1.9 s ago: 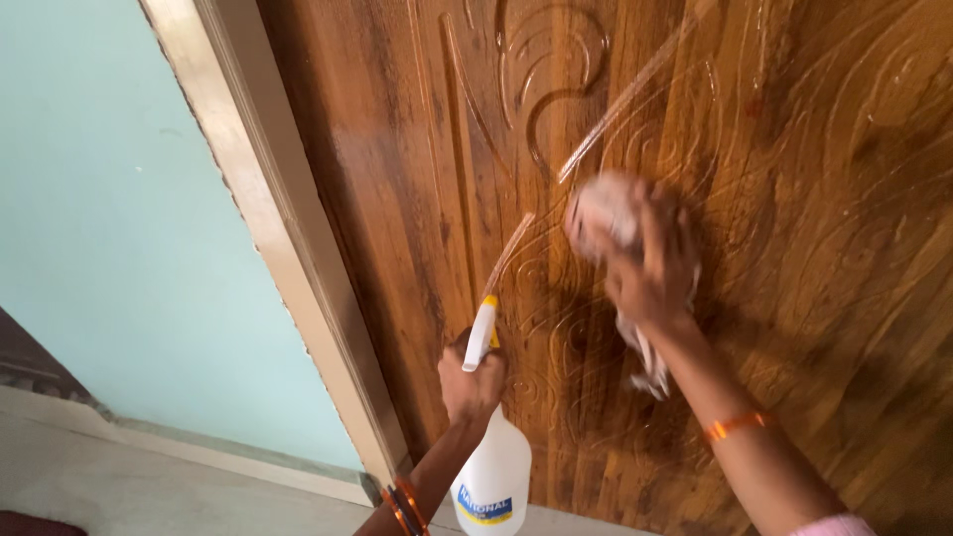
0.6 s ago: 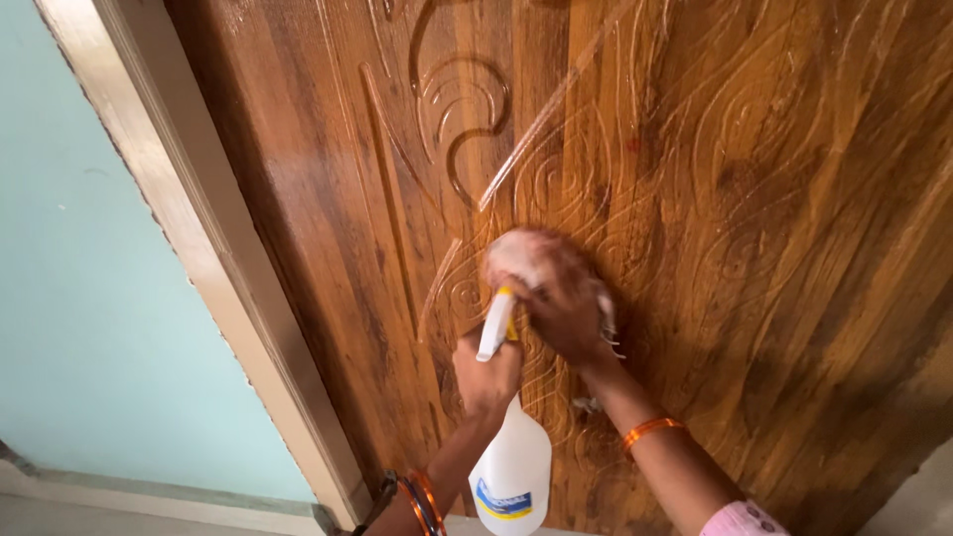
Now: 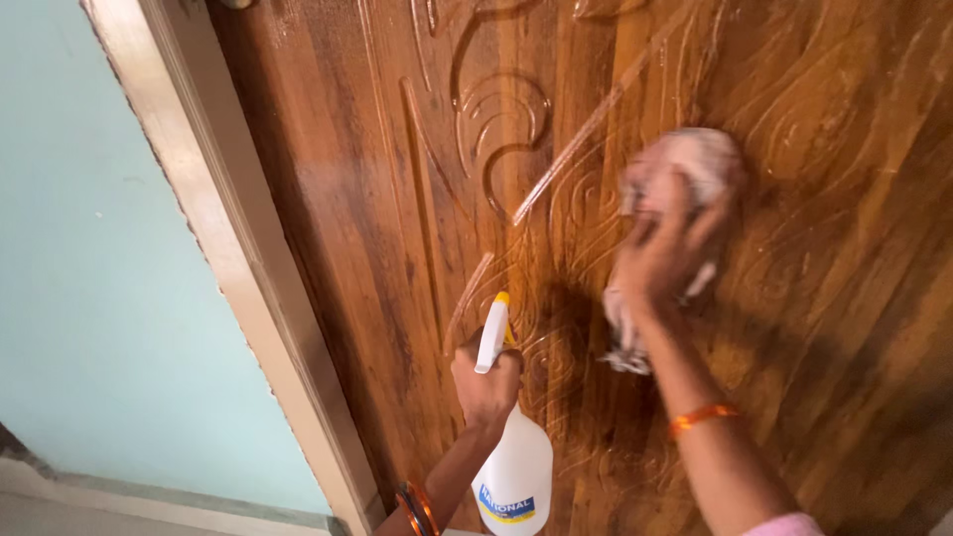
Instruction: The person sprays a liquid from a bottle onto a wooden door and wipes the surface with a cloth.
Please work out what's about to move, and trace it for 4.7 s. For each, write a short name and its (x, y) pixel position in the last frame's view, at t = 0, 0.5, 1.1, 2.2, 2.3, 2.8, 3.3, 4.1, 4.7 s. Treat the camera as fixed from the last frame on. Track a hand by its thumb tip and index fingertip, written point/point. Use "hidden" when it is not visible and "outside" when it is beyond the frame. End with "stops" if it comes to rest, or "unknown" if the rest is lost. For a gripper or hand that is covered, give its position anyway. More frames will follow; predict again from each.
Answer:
white spray bottle with yellow nozzle: (511, 429) (499, 438) (490, 438) (562, 444) (574, 451) (614, 461) (624, 458) (598, 452) (587, 447)
pale pink cloth: (673, 205) (529, 300) (558, 247) (624, 281) (621, 327) (726, 313) (704, 322) (659, 299) (668, 291)
left hand: (503, 352)/(504, 355) (493, 368)/(492, 355) (479, 371)/(479, 367) (555, 368)/(558, 353) (568, 370)/(572, 354) (617, 373)/(614, 363) (625, 372)/(619, 368) (599, 364)/(596, 360) (584, 361)/(590, 364)
right hand: (647, 199)/(668, 167) (516, 314)/(494, 297) (538, 241)/(556, 211) (613, 286)/(595, 268) (615, 336)/(584, 319) (721, 328)/(696, 306) (680, 335)/(671, 313) (627, 282)/(612, 269) (654, 289)/(624, 270)

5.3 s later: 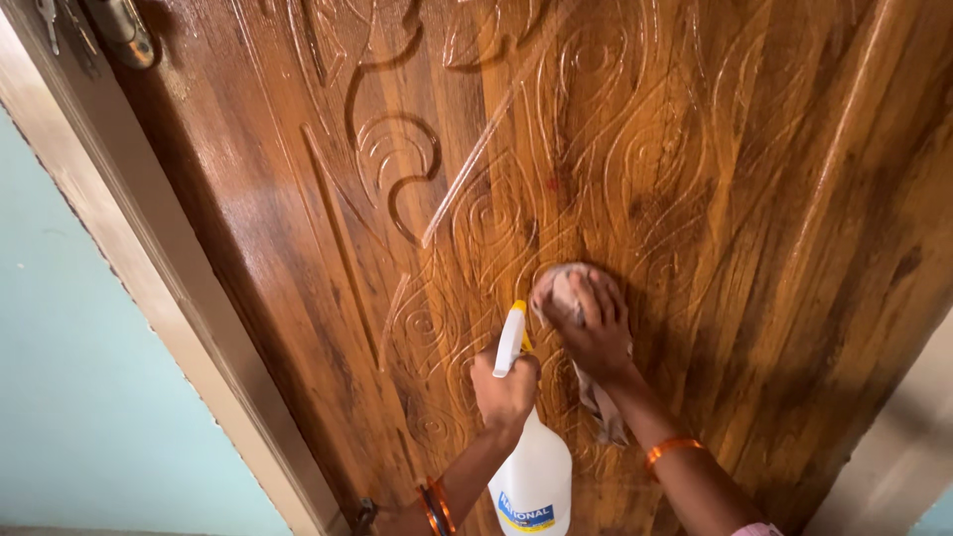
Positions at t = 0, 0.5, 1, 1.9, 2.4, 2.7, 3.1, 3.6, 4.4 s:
white spray bottle with yellow nozzle: (529, 433) (559, 435) (582, 436) (579, 441) (603, 460) (634, 450) (641, 436) (624, 442) (595, 445)
pale pink cloth: (578, 316) (646, 302) (687, 328) (627, 314) (723, 352) (751, 333) (795, 310) (741, 354) (656, 351)
left hand: (521, 359)/(523, 357) (555, 356)/(562, 355) (581, 361)/(589, 362) (583, 361)/(586, 373) (620, 380)/(624, 389) (653, 366)/(654, 367) (671, 351)/(657, 350) (631, 364)/(636, 365) (604, 367)/(603, 369)
right hand: (562, 308)/(540, 295) (614, 295)/(612, 274) (675, 306)/(672, 288) (600, 310)/(586, 296) (722, 332)/(720, 311) (751, 307)/(757, 283) (796, 278)/(818, 256) (731, 339)/(744, 317) (640, 354)/(626, 337)

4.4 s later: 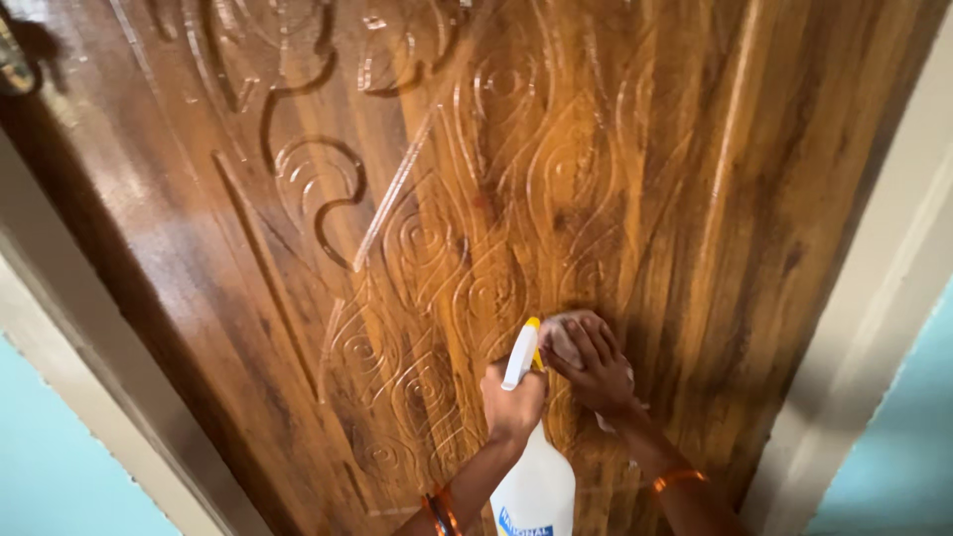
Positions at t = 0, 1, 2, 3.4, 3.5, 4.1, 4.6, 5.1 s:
white spray bottle with yellow nozzle: (530, 450) (484, 468) (461, 473) (485, 475) (492, 474) (521, 467) (533, 466) (553, 462)
pale pink cloth: (579, 350) (535, 348) (505, 337) (539, 324) (542, 345) (595, 283) (590, 338) (652, 257)
left hand: (532, 371)/(531, 374) (481, 398)/(482, 397) (456, 405)/(460, 401) (480, 403)/(486, 402) (489, 405)/(496, 403) (523, 397)/(537, 384) (532, 399)/(544, 377) (556, 389)/(557, 391)
right hand: (566, 355)/(551, 340) (527, 352)/(498, 348) (483, 341)/(463, 339) (514, 317)/(501, 309) (526, 347)/(507, 339) (586, 281)/(561, 273) (566, 354)/(563, 322) (642, 233)/(628, 222)

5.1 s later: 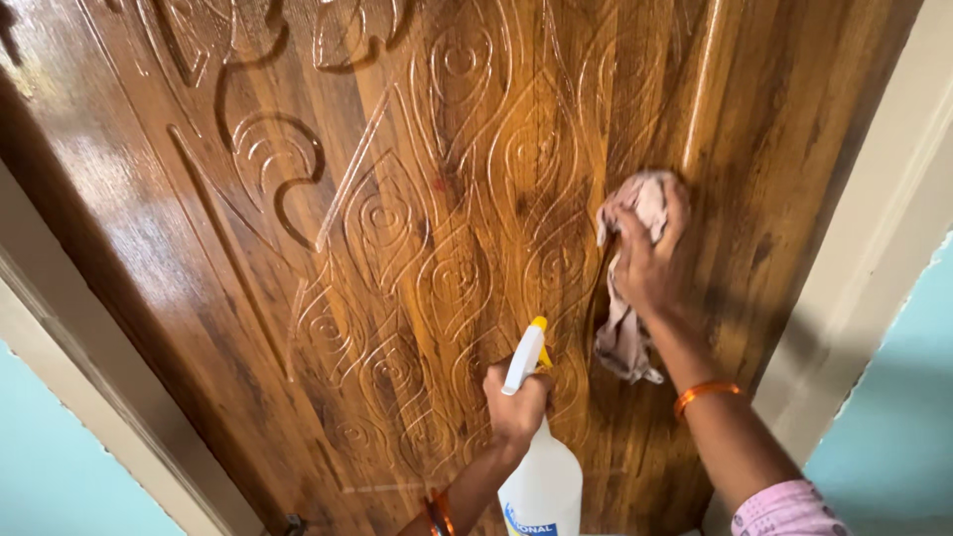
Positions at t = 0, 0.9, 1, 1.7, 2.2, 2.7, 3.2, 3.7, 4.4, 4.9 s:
white spray bottle with yellow nozzle: (536, 445) (606, 439) (619, 435) (631, 426) (604, 418) (571, 445) (547, 446) (533, 463) (518, 475) (478, 480)
pale pink cloth: (636, 241) (676, 280) (702, 232) (739, 329) (758, 223) (720, 339) (633, 266) (626, 329) (603, 380) (531, 354)
left hand: (540, 373)/(541, 375) (619, 363)/(616, 366) (633, 358)/(626, 364) (668, 343)/(672, 357) (617, 346)/(618, 345) (583, 378)/(582, 381) (558, 378)/(559, 380) (550, 399)/(552, 399) (528, 419)/(527, 420) (479, 419)/(480, 417)
right hand: (627, 218)/(613, 206) (658, 289)/(670, 250) (687, 235)/(667, 205) (724, 314)/(755, 288) (746, 222)/(753, 179) (730, 322)/(759, 310) (614, 261)/(599, 254) (620, 328)/(598, 321) (591, 386)/(579, 372) (509, 354)/(500, 350)

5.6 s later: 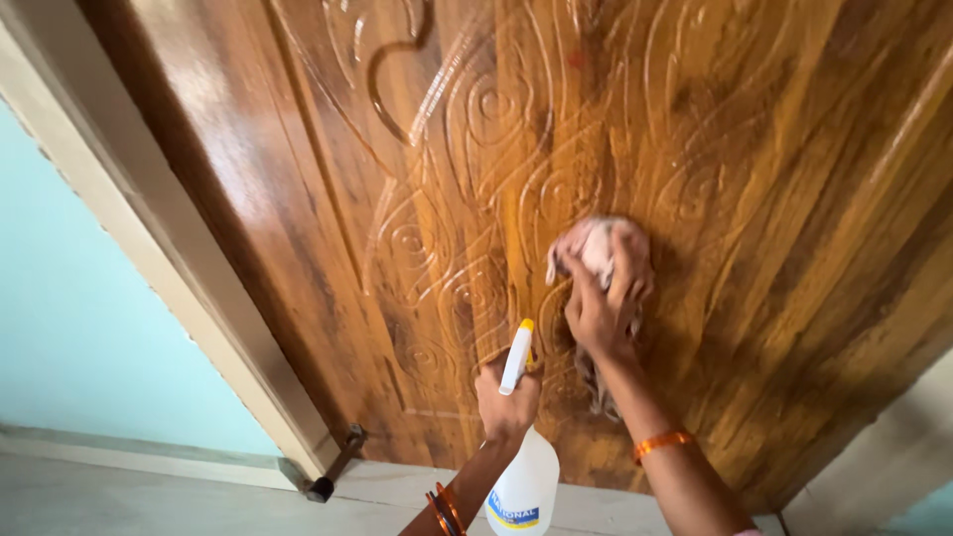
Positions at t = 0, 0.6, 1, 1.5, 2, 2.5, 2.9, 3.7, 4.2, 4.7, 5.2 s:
white spray bottle with yellow nozzle: (520, 439) (506, 432) (476, 430) (470, 422) (456, 410) (459, 408) (442, 412) (412, 417) (380, 425) (376, 426) (359, 436)
pale pink cloth: (602, 271) (585, 292) (554, 284) (536, 284) (518, 309) (512, 241) (489, 306) (459, 309) (422, 331) (428, 227) (398, 324)
left hand: (523, 373)/(523, 368) (511, 361)/(514, 347) (488, 354)/(487, 344) (474, 348)/(471, 355) (457, 343)/(454, 336) (456, 343)/(452, 351) (439, 344)/(439, 345) (403, 347)/(406, 356) (370, 357)/(371, 350) (364, 363)/(359, 349) (352, 369)/(347, 349)
right hand: (583, 276)/(567, 256) (557, 297)/(552, 276) (535, 286)/(520, 272) (520, 284)/(503, 271) (507, 321)/(483, 300) (496, 234)/(482, 224) (476, 315)/(452, 300) (445, 317)/(424, 302) (394, 340)/(384, 318) (413, 216)/(393, 201) (382, 339)/(365, 330)

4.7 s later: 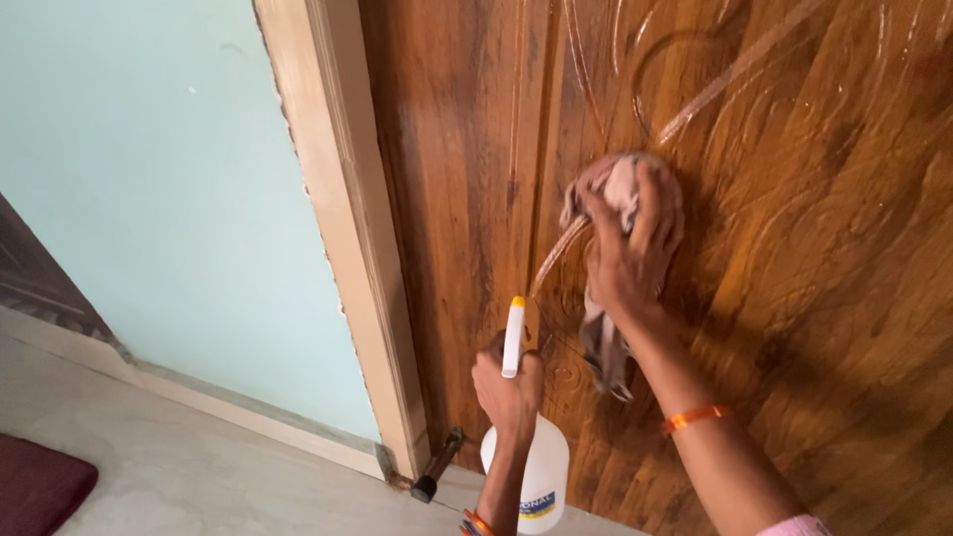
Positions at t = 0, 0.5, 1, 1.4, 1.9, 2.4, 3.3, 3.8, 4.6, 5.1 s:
white spray bottle with yellow nozzle: (523, 424) (508, 430) (498, 426) (477, 434) (482, 435) (471, 438) (439, 435) (433, 438) (442, 479) (446, 467)
pale pink cloth: (619, 226) (556, 323) (522, 270) (529, 342) (499, 251) (502, 259) (447, 289) (435, 275) (499, 296) (511, 391)
left hand: (521, 356)/(514, 340) (511, 359)/(505, 337) (496, 356)/(489, 345) (474, 362)/(473, 350) (477, 371)/(479, 361) (464, 371)/(466, 359) (433, 372)/(430, 356) (432, 383)/(429, 361) (452, 407)/(447, 408) (449, 397)/(444, 394)
right hand: (602, 212)/(590, 192) (535, 335)/(521, 321) (499, 267)/(484, 251) (514, 347)/(494, 331) (469, 249)/(470, 230) (496, 256)/(468, 246) (430, 292)/(401, 286) (427, 276)/(392, 274) (502, 301)/(469, 290) (504, 398)/(475, 385)

